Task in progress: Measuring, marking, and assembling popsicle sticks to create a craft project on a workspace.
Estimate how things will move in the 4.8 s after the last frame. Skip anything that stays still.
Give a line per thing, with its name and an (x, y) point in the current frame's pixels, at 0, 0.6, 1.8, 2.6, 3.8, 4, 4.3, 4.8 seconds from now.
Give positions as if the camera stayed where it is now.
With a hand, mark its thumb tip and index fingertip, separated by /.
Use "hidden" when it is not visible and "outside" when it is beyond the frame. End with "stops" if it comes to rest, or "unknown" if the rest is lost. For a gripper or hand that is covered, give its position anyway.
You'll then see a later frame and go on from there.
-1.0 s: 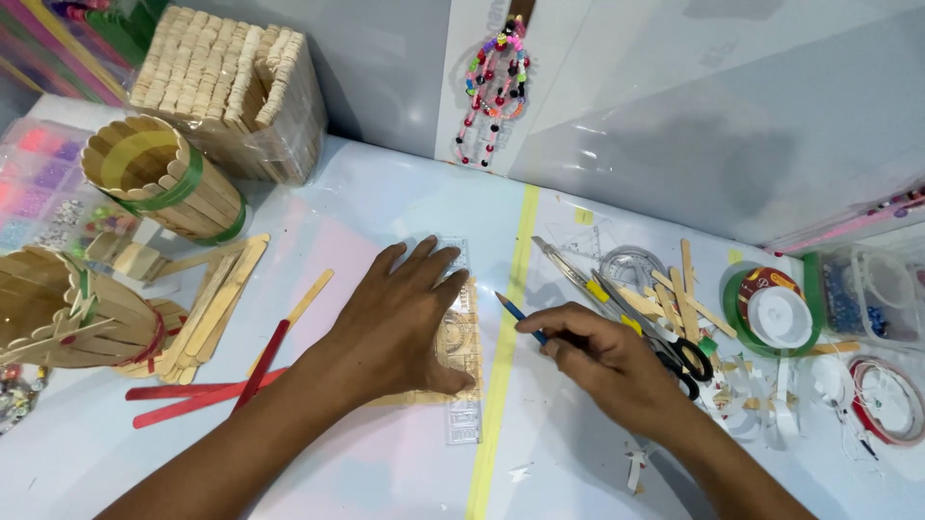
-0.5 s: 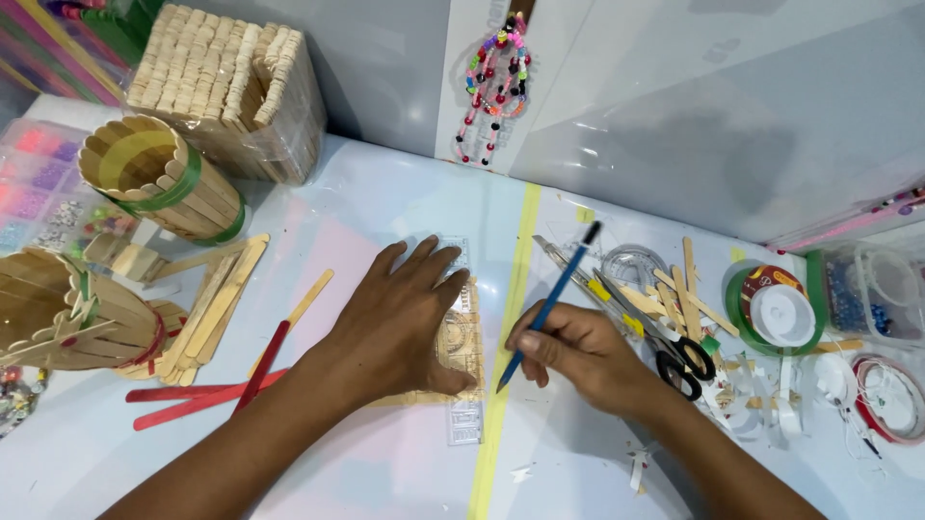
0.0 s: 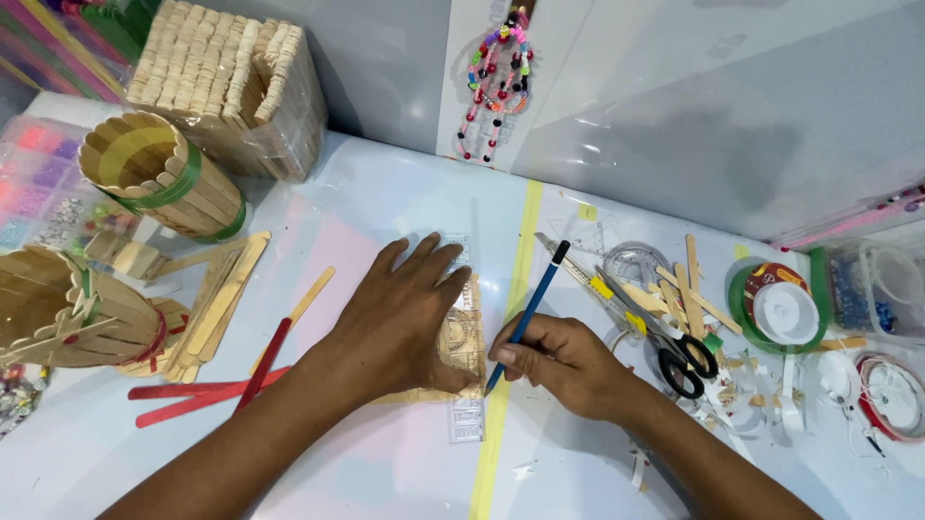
blue pencil: (528, 316) (516, 303) (504, 198) (507, 191) (540, 267) (527, 304) (524, 338) (531, 414)
right hand: (504, 350)/(492, 353) (495, 337)/(484, 340) (484, 234)/(479, 245) (486, 223)/(478, 236) (499, 268)/(489, 264) (486, 281)/(476, 284) (482, 308)/(472, 310) (486, 379)/(489, 369)

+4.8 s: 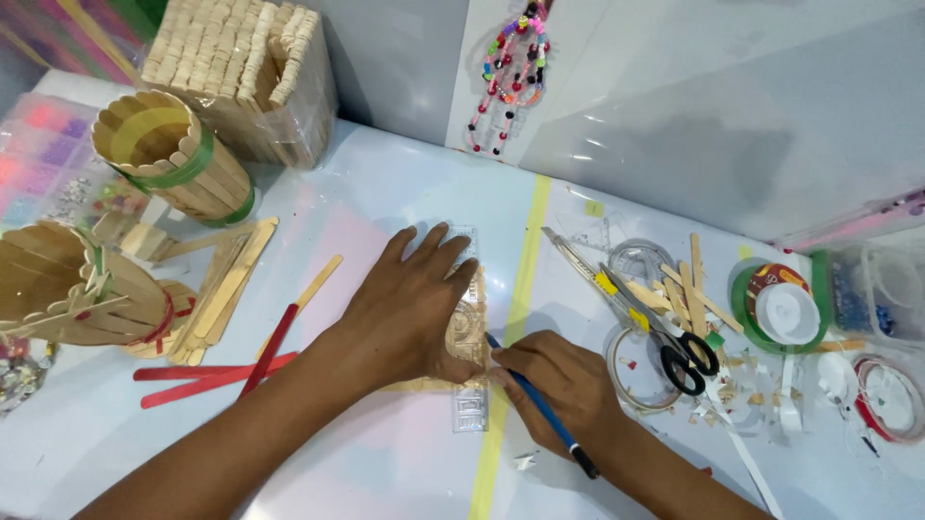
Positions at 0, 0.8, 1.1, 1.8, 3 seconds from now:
blue pencil: (541, 404) (531, 467) (573, 460) (573, 362) (576, 362)
clear plastic ruler: (467, 329) (468, 327) (469, 327) (465, 339) (664, 342)
flat popsicle stick panel: (434, 339) (435, 338) (435, 338) (428, 339) (411, 375)
left hand: (474, 382)/(466, 266) (469, 378)/(468, 264) (471, 378)/(468, 264) (472, 319)/(473, 211) (423, 335)/(473, 321)
right hand: (496, 369)/(499, 359) (495, 441)/(501, 424) (528, 434)/(527, 414) (556, 383)/(578, 370) (653, 361)/(640, 350)

